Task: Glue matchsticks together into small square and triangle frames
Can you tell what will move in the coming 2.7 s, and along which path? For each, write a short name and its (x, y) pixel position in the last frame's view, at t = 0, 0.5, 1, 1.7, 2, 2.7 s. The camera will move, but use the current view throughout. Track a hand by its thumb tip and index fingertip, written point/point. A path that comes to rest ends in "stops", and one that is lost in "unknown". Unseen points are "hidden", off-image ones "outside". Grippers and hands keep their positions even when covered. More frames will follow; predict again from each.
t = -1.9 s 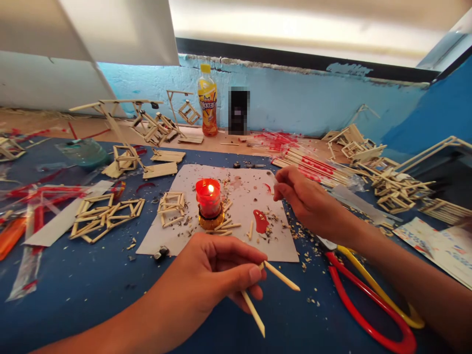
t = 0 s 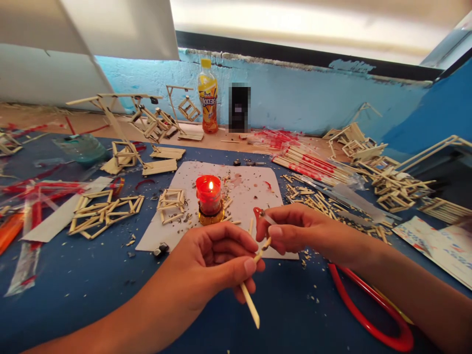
translucent glue stick: (271, 221) (284, 216) (282, 207) (225, 178) (219, 182) (217, 181)
L-shaped joined wooden sticks: (249, 300) (244, 310) (247, 311) (246, 320) (246, 323) (247, 329)
short wooden stick: (266, 244) (283, 258) (285, 260) (283, 268) (284, 271) (286, 276)
left hand: (270, 263)/(258, 252) (277, 268)/(260, 264) (277, 270)/(260, 264) (279, 275)/(262, 272) (281, 283)/(264, 276) (284, 292)/(265, 279)
right hand: (263, 233)/(260, 245) (277, 206)/(271, 224) (265, 215)/(266, 224) (237, 174)/(237, 181) (235, 177)/(233, 183) (231, 174)/(235, 180)

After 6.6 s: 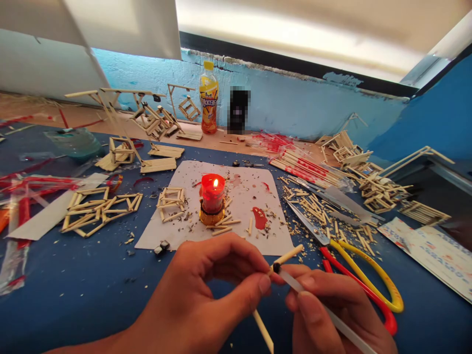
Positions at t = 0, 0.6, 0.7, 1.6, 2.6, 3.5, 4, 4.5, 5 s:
translucent glue stick: (324, 313) (333, 317) (335, 316) (341, 316) (347, 238) (322, 254) (306, 274) (306, 261) hidden
L-shaped joined wooden sticks: (261, 326) (268, 328) (270, 327) (273, 324) (203, 266) outside outside hidden hidden
short wooden stick: (290, 256) (287, 260) (284, 257) (288, 257) (253, 184) (263, 183) (275, 262) (269, 250) (255, 230)
left hand: (275, 282)/(271, 278) (286, 285)/(284, 258) (286, 287)/(285, 257) (289, 286)/(287, 265) (223, 228)/(211, 170) (196, 278)/(177, 239) outside/(264, 311) outside/(301, 306) outside/(294, 284)
right hand: (294, 286)/(304, 286) (293, 287)/(300, 293) (296, 287)/(303, 293) (290, 279)/(299, 283) (263, 208)/(260, 213) (279, 216)/(260, 215) (335, 311)/(292, 294) (324, 295)/(301, 300) (287, 213)/(267, 217)

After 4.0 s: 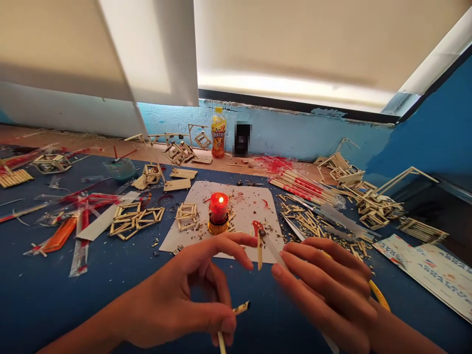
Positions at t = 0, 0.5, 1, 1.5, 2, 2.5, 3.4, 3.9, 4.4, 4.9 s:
translucent glue stick: (282, 263) (285, 256) hidden hidden hidden hidden (271, 228) stops
L-shaped joined wooden sticks: (223, 338) (221, 339) (227, 328) (241, 319) (244, 313) (257, 269) (257, 267) (257, 268) (257, 261) (257, 264)
short wooden stick: (260, 253) (257, 247) (253, 238) (276, 242) (296, 242) (273, 245) (268, 245) stops
left hand: (244, 328)/(248, 277) (247, 327)/(266, 269) (248, 309)/(265, 259) (262, 301)/(276, 262) (262, 297)/(257, 260) (257, 260)/(249, 244) (263, 271)/(251, 242) (262, 267)/(253, 243) (262, 256)/(260, 245) (261, 257)/(265, 247)
right hand: (294, 281)/(271, 275) (295, 279)/(276, 279) (279, 224)/(263, 227) (282, 254)/(275, 244) (293, 246)/(291, 244) (274, 249)/(273, 251) (267, 250)/(271, 247) (264, 251)/(267, 251) stops

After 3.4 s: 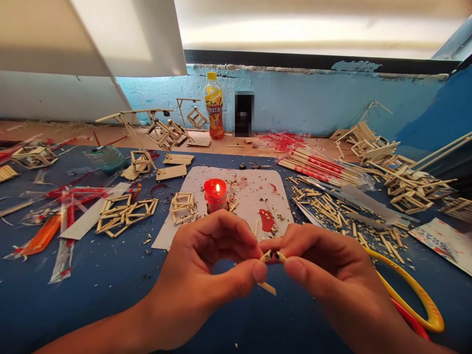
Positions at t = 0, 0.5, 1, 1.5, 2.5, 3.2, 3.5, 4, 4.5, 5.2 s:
L-shaped joined wooden sticks: (265, 286) (265, 285) (265, 278) (265, 281) (263, 283) (264, 283) (251, 286) (231, 283) (239, 284) (214, 270)
short wooden stick: (281, 258) (278, 259) (277, 253) (276, 252) (276, 251) (276, 250) (285, 263) (260, 266) (268, 270) (238, 250)
left hand: (273, 288)/(255, 249) (272, 280)/(258, 251) (272, 267)/(269, 257) (270, 267)/(277, 259) (275, 268)/(274, 255) (275, 266)/(274, 253) (270, 257)/(263, 248) (271, 260)/(258, 254) (272, 257)/(250, 251) (243, 237)/(224, 239)
right hand: (279, 264)/(287, 262) (275, 263)/(280, 265) (273, 261)/(278, 260) (270, 261)/(280, 262) (268, 264)/(285, 265) (268, 261)/(285, 265) (299, 221)/(290, 240) (282, 273)/(272, 255) (265, 258)/(269, 272) (299, 203)/(301, 210)

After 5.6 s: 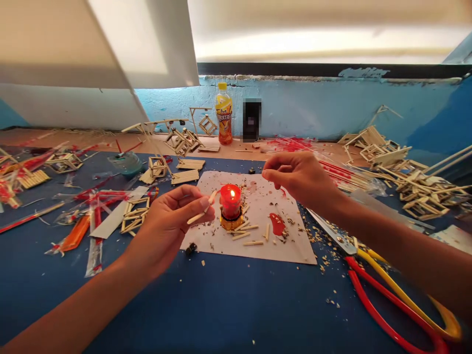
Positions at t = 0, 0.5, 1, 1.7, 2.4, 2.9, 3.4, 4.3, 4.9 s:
L-shaped joined wooden sticks: (197, 217) (200, 279) (309, 290) (301, 260) (302, 265) (310, 276) (304, 280) stops
short wooden stick: (212, 199) (229, 263) (327, 266) (310, 260) hidden hidden hidden hidden hidden
left hand: (215, 199)/(202, 203) (235, 251)/(215, 252) (315, 266)/(286, 259) (308, 277)/(296, 261) (290, 271)/(318, 278) (307, 306)/(302, 303) (295, 292)/(294, 303) (291, 314)/(289, 313) (294, 313)/(290, 313)
right hand: (262, 175)/(265, 183) (299, 211)/(288, 192) (328, 266)/(322, 243) (305, 265)/(313, 268) (308, 274)/(307, 262) (319, 290)/(314, 270) (309, 280)/(308, 278) (309, 278)/(311, 287) (309, 280)/(309, 287)

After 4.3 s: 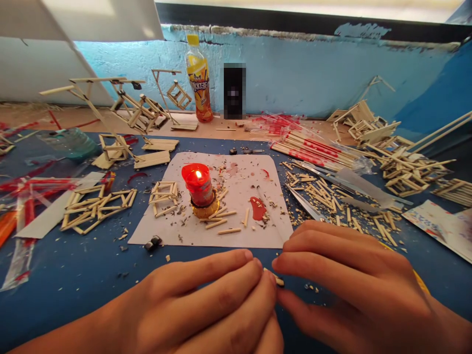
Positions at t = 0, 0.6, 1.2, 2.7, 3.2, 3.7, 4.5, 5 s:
L-shaped joined wooden sticks: (277, 280) (276, 278) (273, 276) hidden (268, 268) (271, 270) (243, 297) (248, 311)
short wooden stick: hidden hidden hidden hidden hidden hidden (277, 308) (280, 327)
left hand: (258, 325)/(260, 315) (262, 324)/(261, 315) (261, 338)/(261, 317) unknown
right hand: (284, 275)/(286, 286) (284, 276)/(284, 286) (288, 278)/(288, 291) (290, 274)/(295, 294) (296, 265)/(306, 292) (321, 229)/(320, 240) (299, 246)/(280, 236) (304, 293)/(290, 298)

